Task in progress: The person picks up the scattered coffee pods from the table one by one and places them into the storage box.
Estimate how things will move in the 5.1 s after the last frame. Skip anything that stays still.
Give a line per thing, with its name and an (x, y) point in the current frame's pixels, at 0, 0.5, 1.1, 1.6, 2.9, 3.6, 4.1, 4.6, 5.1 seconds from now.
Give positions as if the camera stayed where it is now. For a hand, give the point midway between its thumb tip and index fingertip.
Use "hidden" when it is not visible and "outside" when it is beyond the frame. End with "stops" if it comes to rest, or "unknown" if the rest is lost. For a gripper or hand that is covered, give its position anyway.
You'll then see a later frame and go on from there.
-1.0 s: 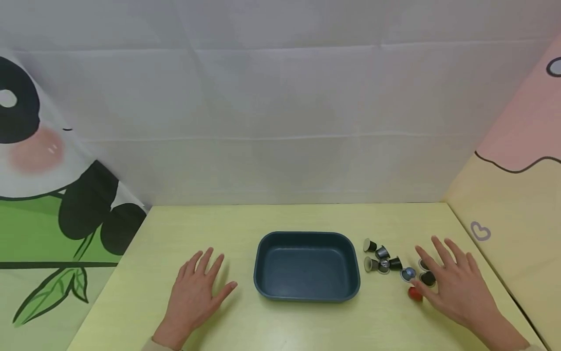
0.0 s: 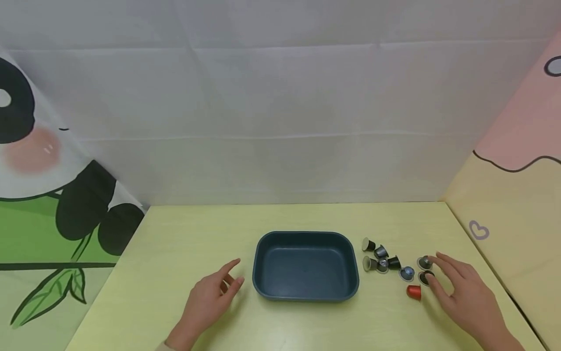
red coffee pod: (414, 292) (414, 292) (414, 292) (414, 292) (415, 295) (415, 292) (412, 283) (396, 274) (381, 264)
left hand: (236, 269) (251, 273) (258, 275) (261, 276) (256, 270) stops
right hand: (418, 267) (423, 273) (416, 279) (407, 283) (403, 294) (404, 293) (400, 285) (385, 274) (369, 265)

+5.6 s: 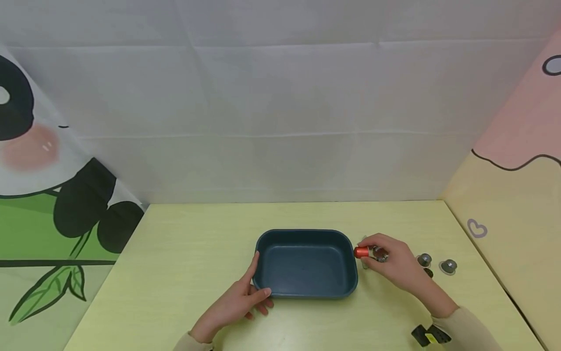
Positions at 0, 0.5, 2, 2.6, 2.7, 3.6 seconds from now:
red coffee pod: (361, 252) (349, 242) (305, 219) (295, 216) (293, 218) (285, 235)
right hand: (351, 253) (338, 245) (295, 220) (286, 218) (284, 219) (275, 237)

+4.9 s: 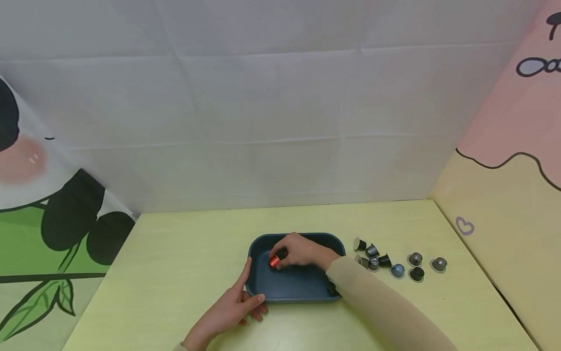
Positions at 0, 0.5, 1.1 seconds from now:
right hand: (265, 262) (262, 261) (262, 251)

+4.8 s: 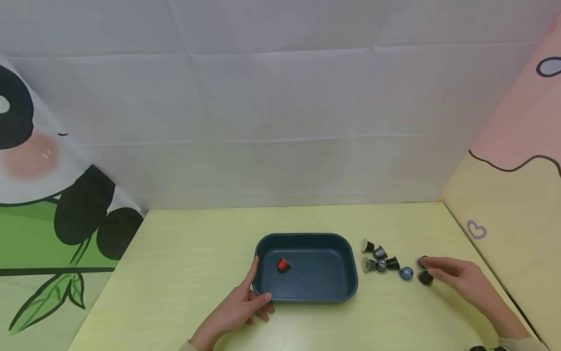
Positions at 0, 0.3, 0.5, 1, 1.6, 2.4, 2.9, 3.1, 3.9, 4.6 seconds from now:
black coffee pod: (425, 278) (425, 278) (425, 278) (427, 280) (428, 281) (430, 281) (431, 278) (431, 277) (425, 262) (397, 247)
right hand: (416, 264) (421, 270) (420, 272) (418, 278) (417, 280) (418, 281) (420, 277) (421, 274) (416, 261) (388, 247)

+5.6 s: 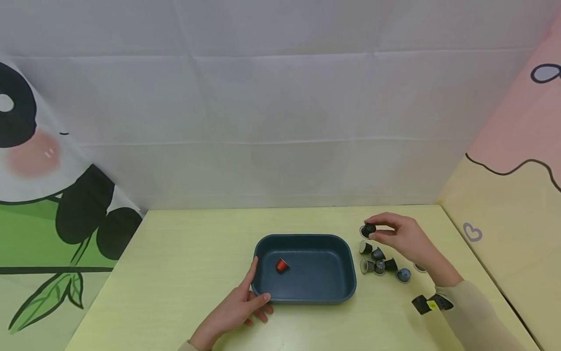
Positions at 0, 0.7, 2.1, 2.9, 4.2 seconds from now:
black coffee pod: (367, 230) (343, 222) (300, 222) (291, 240) (289, 261)
right hand: (359, 229) (335, 221) (292, 220) (283, 237) (281, 260)

